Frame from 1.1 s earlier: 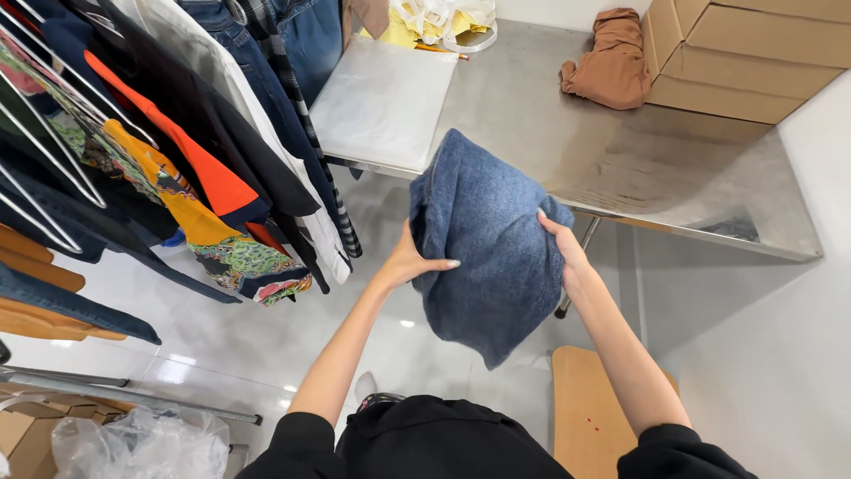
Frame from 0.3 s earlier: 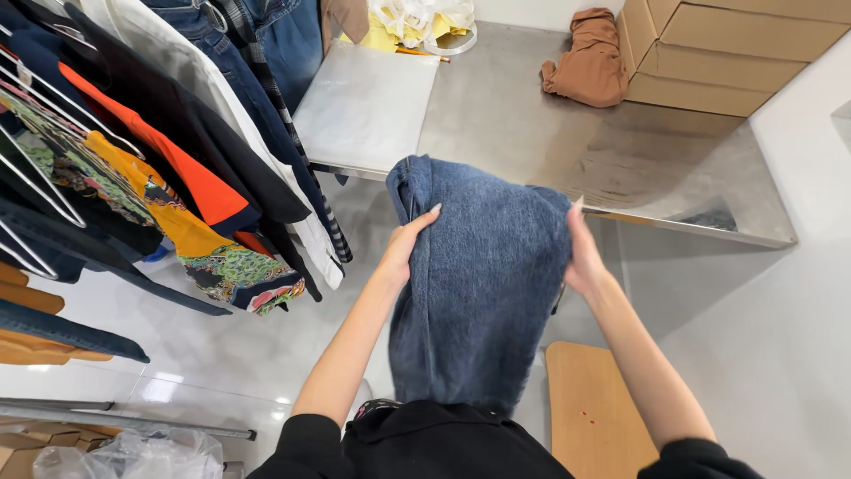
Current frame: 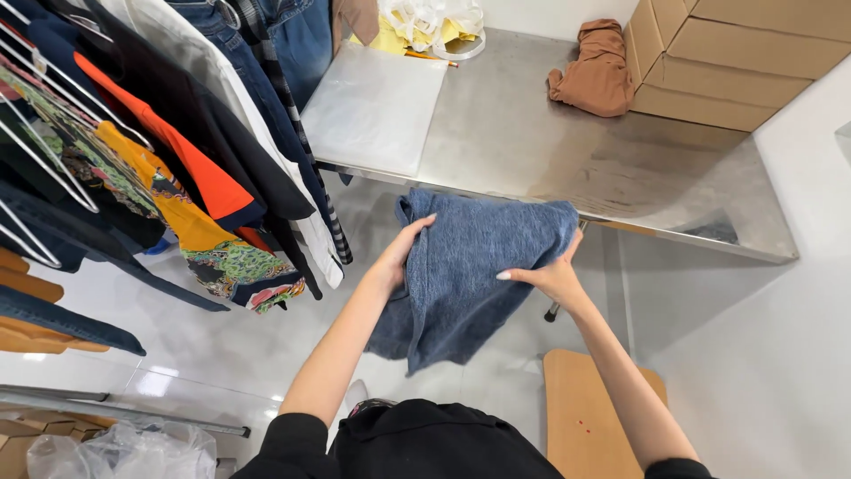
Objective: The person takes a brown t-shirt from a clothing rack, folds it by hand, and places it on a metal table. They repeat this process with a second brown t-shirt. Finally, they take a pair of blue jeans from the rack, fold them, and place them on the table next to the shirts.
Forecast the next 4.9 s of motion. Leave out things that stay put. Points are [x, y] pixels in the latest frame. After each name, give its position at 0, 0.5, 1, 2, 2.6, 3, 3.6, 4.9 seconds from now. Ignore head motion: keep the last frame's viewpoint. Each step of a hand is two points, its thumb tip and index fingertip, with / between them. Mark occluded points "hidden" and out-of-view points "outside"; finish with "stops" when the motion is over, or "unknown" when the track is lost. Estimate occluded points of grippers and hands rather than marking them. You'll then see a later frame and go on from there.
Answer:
blue jeans: [468, 269] [446, 278] [462, 293] [472, 269] [490, 187] [437, 223] [467, 219] [540, 25]
left hand: [443, 210]/[437, 226] [423, 192]/[425, 203] [463, 263]/[438, 243] [451, 219]/[426, 220] [391, 223]/[429, 268] [364, 213]/[406, 228] [414, 185]/[431, 204] [518, 29]/[498, 26]
right hand: [502, 283]/[549, 229] [499, 255]/[508, 237] [520, 230]/[525, 235] [532, 240]/[522, 247] [524, 212]/[528, 204] [504, 226]/[501, 234] [517, 229]/[512, 237] [578, 34]/[591, 33]

